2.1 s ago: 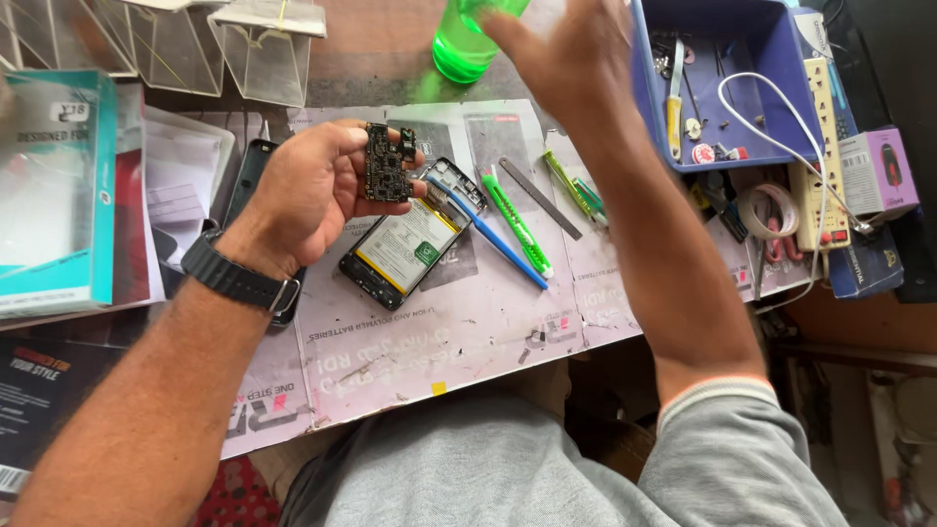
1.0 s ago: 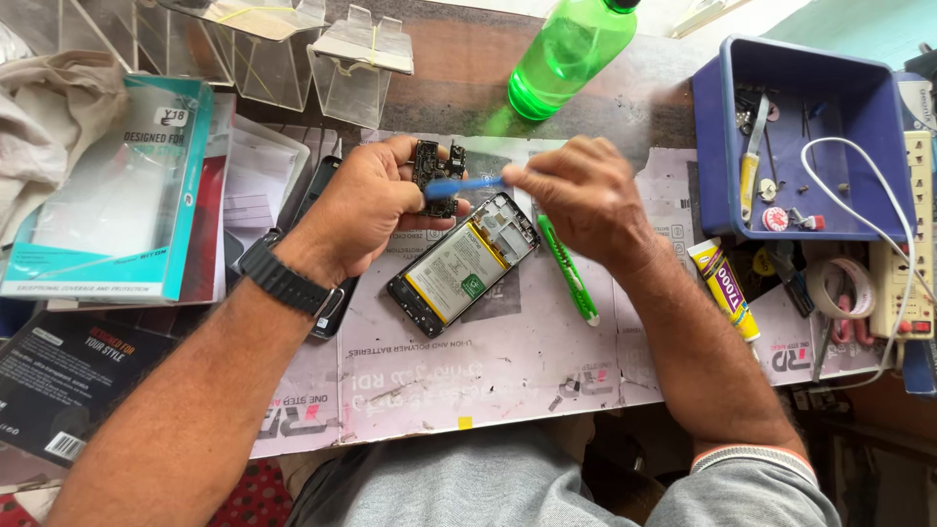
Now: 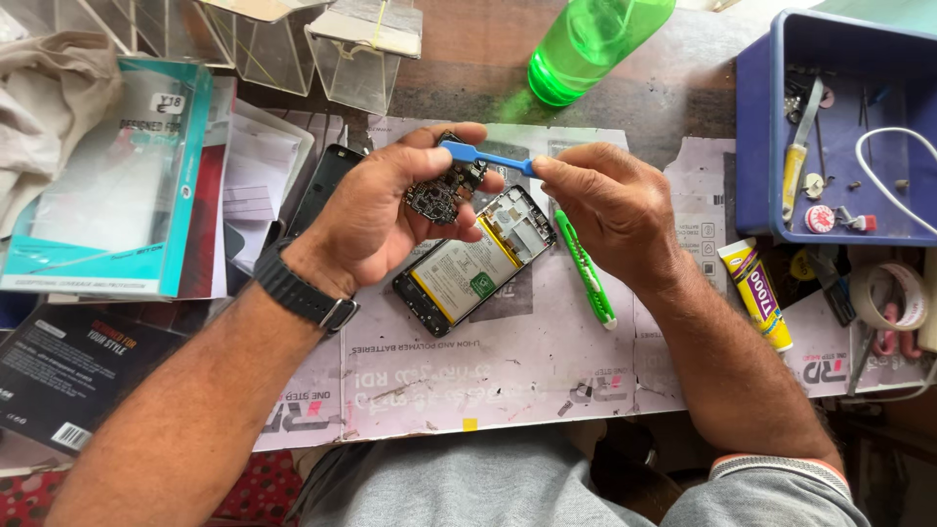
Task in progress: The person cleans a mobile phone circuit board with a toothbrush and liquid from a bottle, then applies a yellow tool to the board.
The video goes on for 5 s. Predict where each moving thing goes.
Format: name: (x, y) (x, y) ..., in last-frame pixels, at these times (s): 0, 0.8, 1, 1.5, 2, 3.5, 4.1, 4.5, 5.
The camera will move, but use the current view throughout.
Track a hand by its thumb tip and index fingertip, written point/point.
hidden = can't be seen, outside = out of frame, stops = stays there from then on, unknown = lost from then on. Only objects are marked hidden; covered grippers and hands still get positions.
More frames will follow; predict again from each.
small black phone circuit board: (444, 184) (458, 196) (463, 189) (452, 164) (411, 136) (416, 137) stops
blue toothbrush: (529, 167) (513, 146) (542, 122) (547, 83) (495, 154) (489, 139) (481, 161) (483, 155) (491, 143)
left hand: (435, 154)/(479, 136) (452, 113)/(510, 164) (434, 104)/(500, 162) (343, 83)/(496, 96) (296, 58)/(444, 59) (318, 60)/(442, 70) (318, 60)/(445, 67) (309, 63)/(442, 67) (299, 61)/(452, 69)
right hand: (542, 186)/(533, 161) (489, 198)/(491, 148) (499, 185)/(504, 132) (496, 142)/(504, 114) (510, 181)/(502, 131) (503, 194)/(497, 145) (503, 196)/(498, 148) (498, 202)/(491, 153) (511, 181)/(497, 141)

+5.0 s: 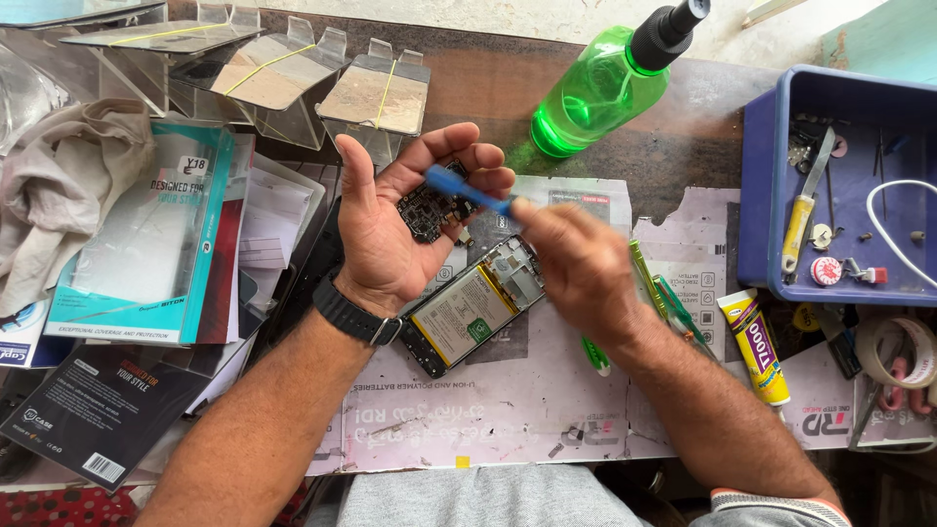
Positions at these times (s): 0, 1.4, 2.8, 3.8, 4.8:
blue toothbrush: (504, 208) (486, 225) (518, 199) (518, 202) (500, 216)
right hand: (525, 236)/(511, 204) (515, 249)/(498, 220) (532, 233)/(527, 199) (533, 228)/(531, 196) (529, 238)/(522, 206)

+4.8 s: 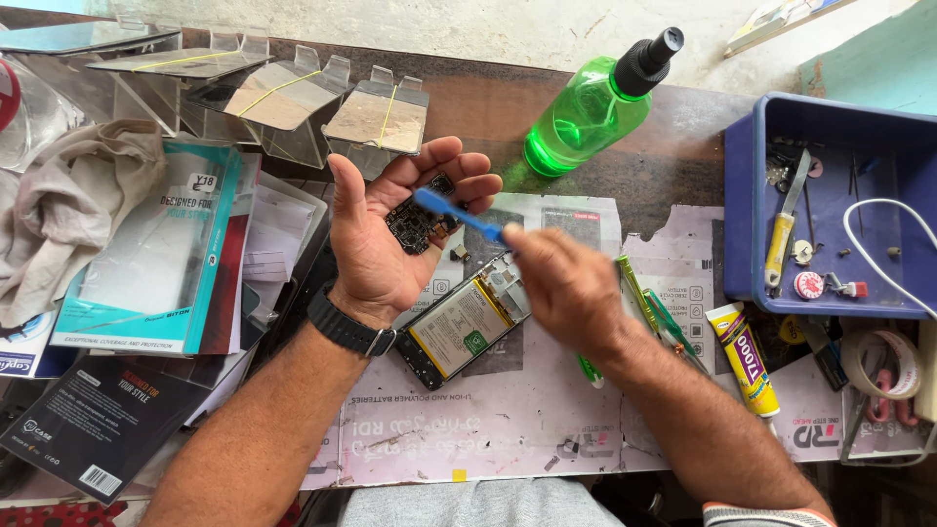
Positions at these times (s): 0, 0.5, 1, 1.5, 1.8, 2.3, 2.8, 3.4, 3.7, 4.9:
blue toothbrush: (493, 233) (512, 217) (516, 219) (509, 218) (500, 223) (477, 249) (490, 235) (474, 260) (490, 253) (499, 238)
right hand: (521, 254)/(514, 224) (530, 244)/(528, 213) (532, 244)/(530, 215) (521, 245)/(519, 221) (522, 253)/(515, 228) (504, 267)/(498, 245) (508, 264)/(506, 244) (502, 276)/(500, 254) (511, 274)/(508, 255) (523, 255)/(524, 244)

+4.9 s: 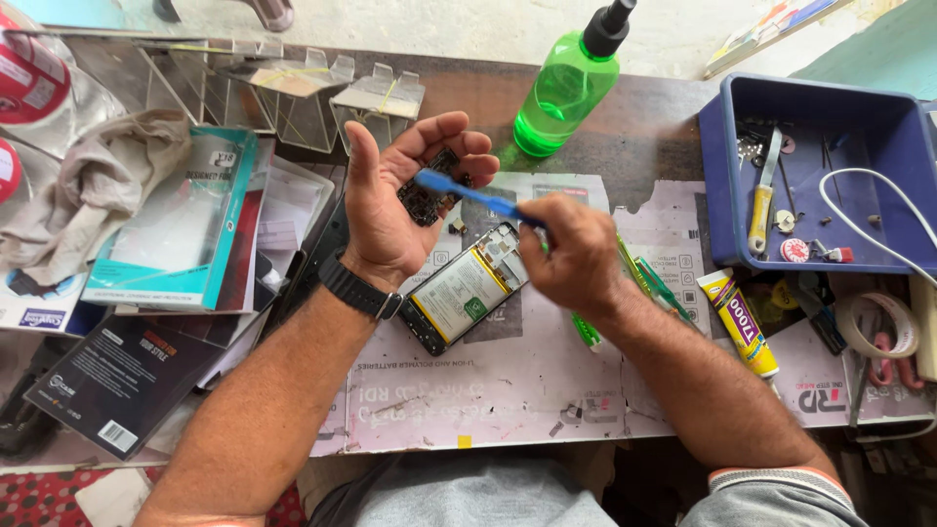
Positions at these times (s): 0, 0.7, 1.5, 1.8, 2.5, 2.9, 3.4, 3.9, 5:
blue toothbrush: (501, 206) (525, 192) (501, 218) (516, 206) (494, 230) (494, 229) (500, 229) (492, 224) (507, 203)
right hand: (524, 223)/(525, 210) (550, 211)/(550, 198) (534, 226)/(534, 214) (540, 222)/(538, 214) (526, 236)/(523, 224) (522, 237)/(520, 223) (535, 228)/(533, 216) (517, 236)/(518, 220) (528, 221)/(531, 210)

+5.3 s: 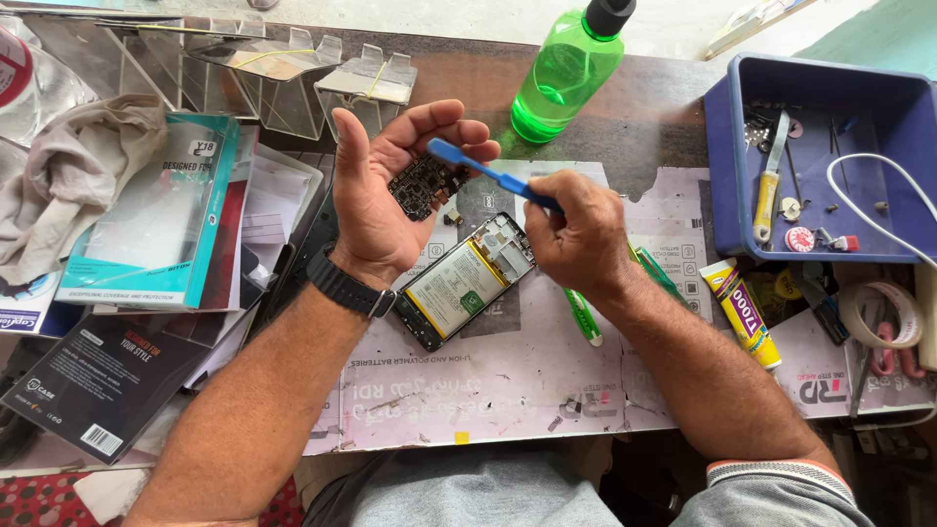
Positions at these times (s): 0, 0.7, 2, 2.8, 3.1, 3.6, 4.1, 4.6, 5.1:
small black phone circuit board: (426, 183) (429, 189) (429, 181) (425, 175) (432, 182) (427, 184) (429, 186) (444, 195) (440, 193)
blue toothbrush: (511, 183) (503, 178) (475, 214) (475, 205) (479, 213) (511, 211) (528, 191) (510, 209) (508, 198)
left hand: (326, 118)/(455, 113) (343, 122)/(456, 115) (313, 125)/(437, 123) (325, 118)/(448, 107) (315, 112)/(441, 110) (308, 103)/(439, 113) (311, 98)/(441, 114) (350, 114)/(467, 127) (353, 115)/(467, 127)
right hand: (533, 196)/(539, 188) (516, 197)/(527, 187) (501, 222)/(510, 207) (493, 223)/(503, 206) (499, 227)/(506, 213) (531, 213)/(539, 202) (545, 196)/(557, 187) (529, 210)/(539, 201) (525, 206)/(537, 196)

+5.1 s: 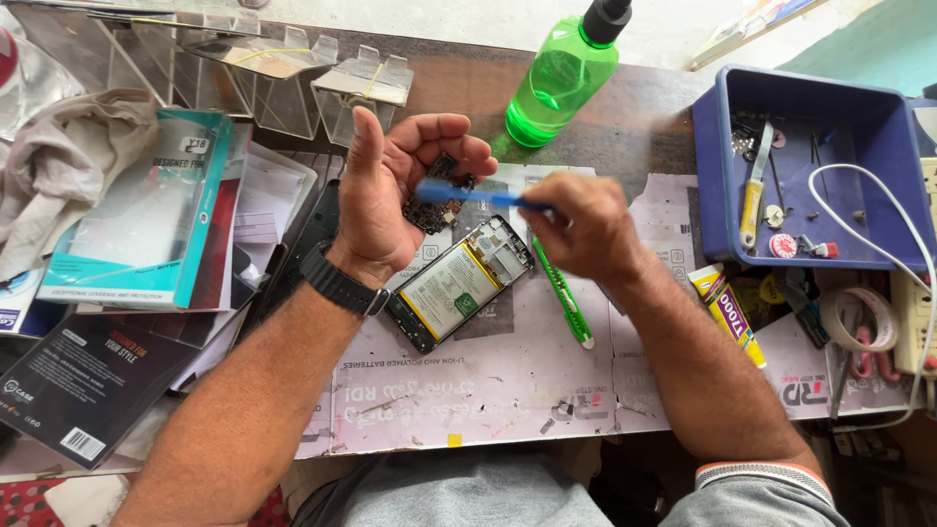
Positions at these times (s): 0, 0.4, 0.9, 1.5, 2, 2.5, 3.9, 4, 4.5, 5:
blue toothbrush: (504, 199) (495, 206) (510, 181) (498, 196) (497, 200) (497, 204) (535, 144) (533, 141) (587, 250) (556, 267)
left hand: (349, 113)/(463, 127) (351, 115)/(462, 126) (349, 118)/(458, 124) (346, 118)/(456, 125) (347, 119)/(456, 127) (344, 119)/(458, 126) (365, 149)/(466, 132) (366, 141)/(462, 133) (393, 161)/(452, 163) (366, 146)/(454, 160)
right hand: (520, 207)/(533, 198) (518, 208)/(528, 198) (519, 199)/(530, 193) (518, 203)/(530, 196) (519, 205)/(528, 199) (518, 211)/(531, 200) (481, 187)/(501, 168) (492, 179)/(503, 169) (567, 275)/(581, 266) (550, 288)/(569, 249)

